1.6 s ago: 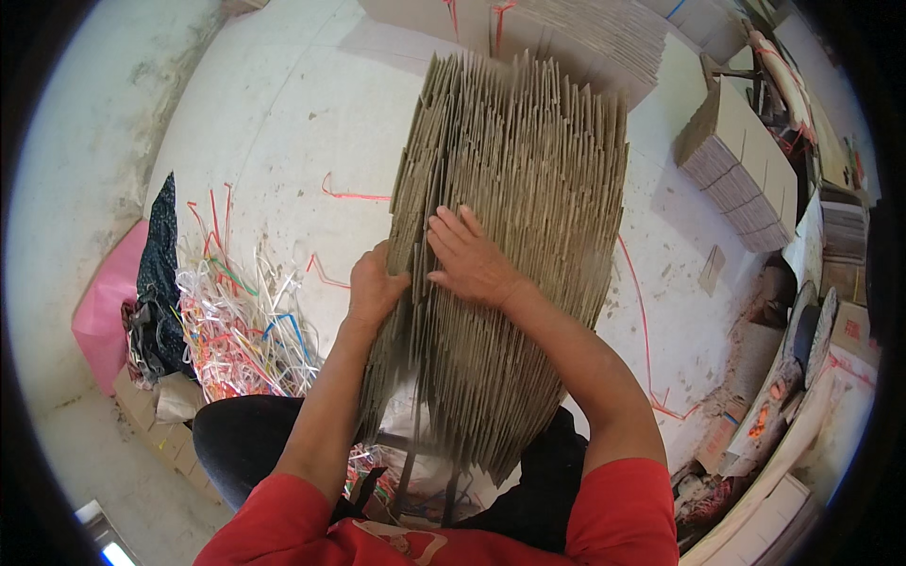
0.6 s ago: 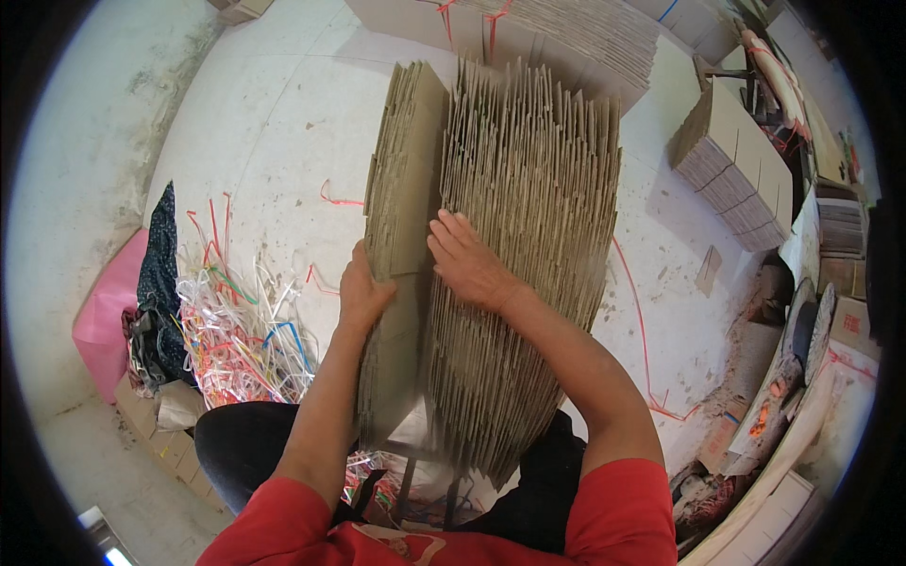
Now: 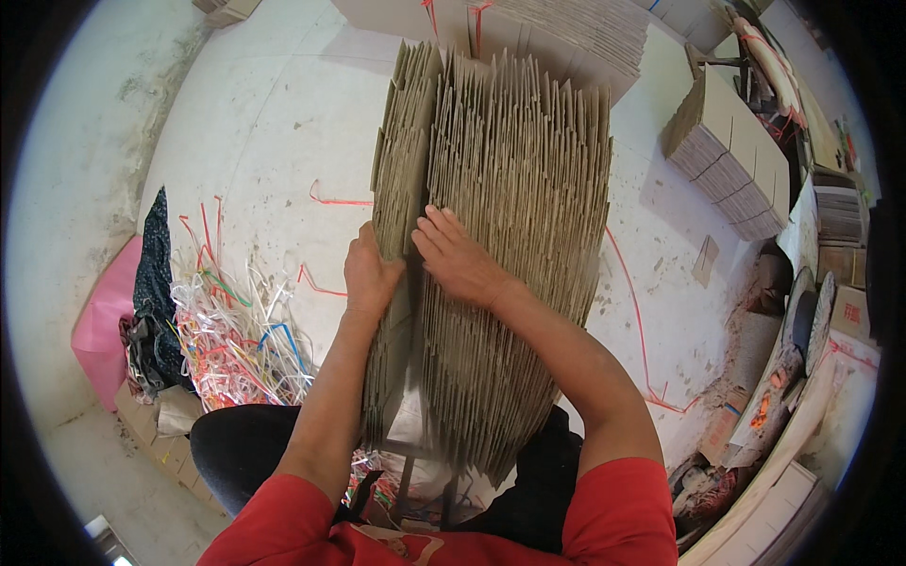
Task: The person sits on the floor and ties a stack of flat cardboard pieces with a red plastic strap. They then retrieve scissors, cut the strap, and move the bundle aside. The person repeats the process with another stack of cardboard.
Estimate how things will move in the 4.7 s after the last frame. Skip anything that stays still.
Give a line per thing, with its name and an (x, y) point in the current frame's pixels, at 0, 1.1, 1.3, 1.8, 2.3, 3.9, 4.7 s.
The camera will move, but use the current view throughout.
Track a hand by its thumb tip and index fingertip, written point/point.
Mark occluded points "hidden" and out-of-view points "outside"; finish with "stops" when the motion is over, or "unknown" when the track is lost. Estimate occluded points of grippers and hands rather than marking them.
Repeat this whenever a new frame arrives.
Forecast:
left hand: (396, 259)/(377, 226) (412, 272)/(370, 214) (408, 271)/(369, 213) (412, 274)/(364, 214) (399, 263)/(361, 223) (457, 315)/(396, 248) (441, 309)/(380, 243)
right hand: (432, 260)/(421, 231) (445, 280)/(438, 233) (443, 281)/(439, 233) (440, 274)/(432, 245) (442, 271)/(440, 230) (450, 264)/(454, 224) (486, 247)/(503, 220)

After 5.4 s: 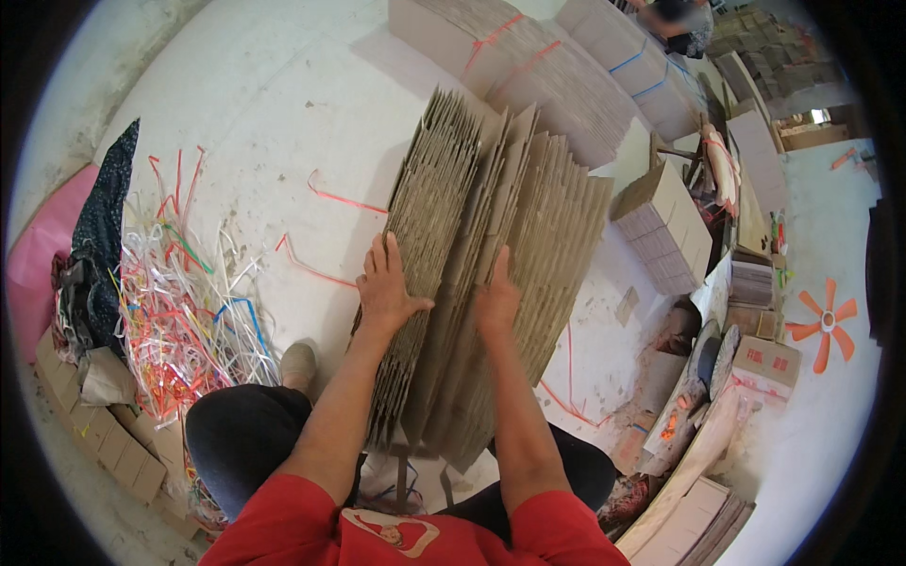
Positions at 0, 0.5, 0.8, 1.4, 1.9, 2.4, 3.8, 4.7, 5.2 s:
right hand: (490, 289)/(509, 251) (465, 291)/(495, 263) (477, 291)/(504, 262) (443, 297)/(460, 263) (489, 297)/(528, 282) (474, 296)/(515, 277) (445, 300)/(472, 272) (481, 311)/(521, 290) (469, 312)/(501, 284)

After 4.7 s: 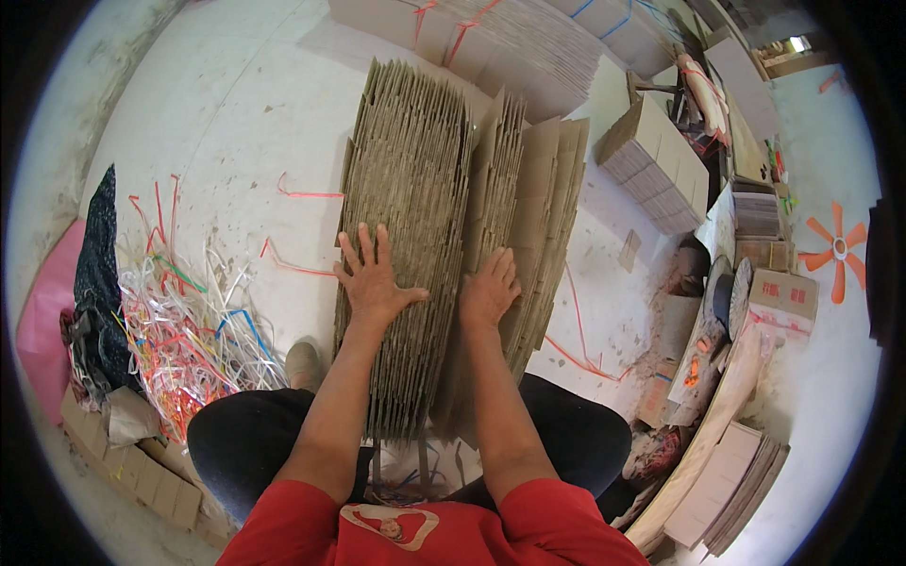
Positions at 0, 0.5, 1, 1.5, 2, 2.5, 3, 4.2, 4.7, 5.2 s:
stack of flat cardboard pieces: (450, 243) (445, 245) (446, 247) (434, 250) (439, 247) (435, 248) (432, 249) (435, 251) (433, 249) (427, 246)
right hand: (470, 278)/(506, 249) (457, 281)/(484, 246) (515, 288)/(562, 274) (498, 294)/(523, 275) (519, 275)/(527, 262) (530, 271)/(543, 251) (516, 282)/(523, 265) (512, 284)/(531, 251) (508, 284)/(535, 253) (490, 271)/(515, 233)

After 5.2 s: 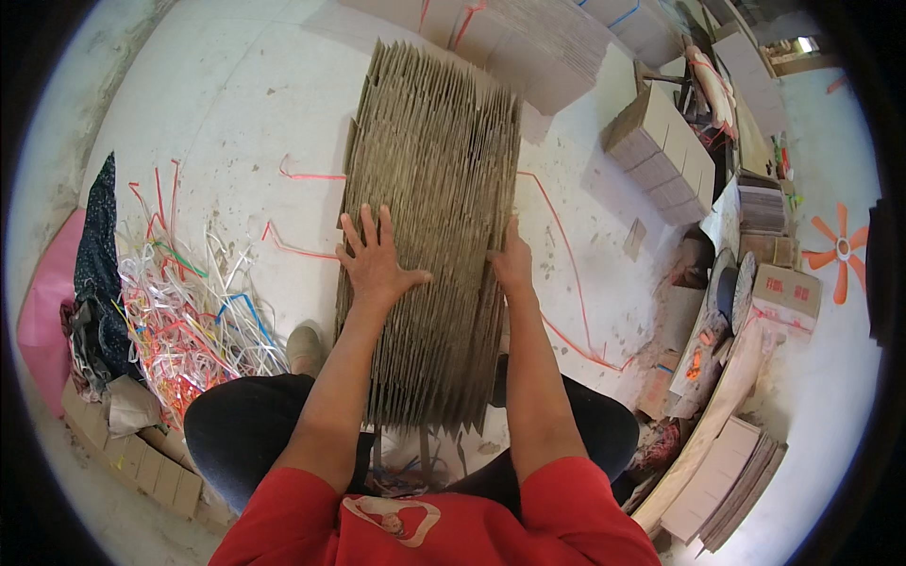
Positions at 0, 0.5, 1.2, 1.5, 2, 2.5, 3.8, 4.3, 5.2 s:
stack of flat cardboard pieces: (428, 229) (417, 238) (425, 238) (430, 258) (430, 269) stops
left hand: (421, 278)/(379, 211) (363, 248)/(336, 213) (381, 257)/(370, 211) (386, 236)/(374, 200) (390, 248)/(359, 203) stops
right hand: (490, 256)/(516, 218) (493, 248)/(497, 237) (492, 236)/(497, 225) (488, 222)/(491, 215) (489, 293)/(507, 284) (432, 458)/(436, 450) (409, 448)/(417, 436) (386, 445)/(392, 425) (366, 440)/(361, 420)

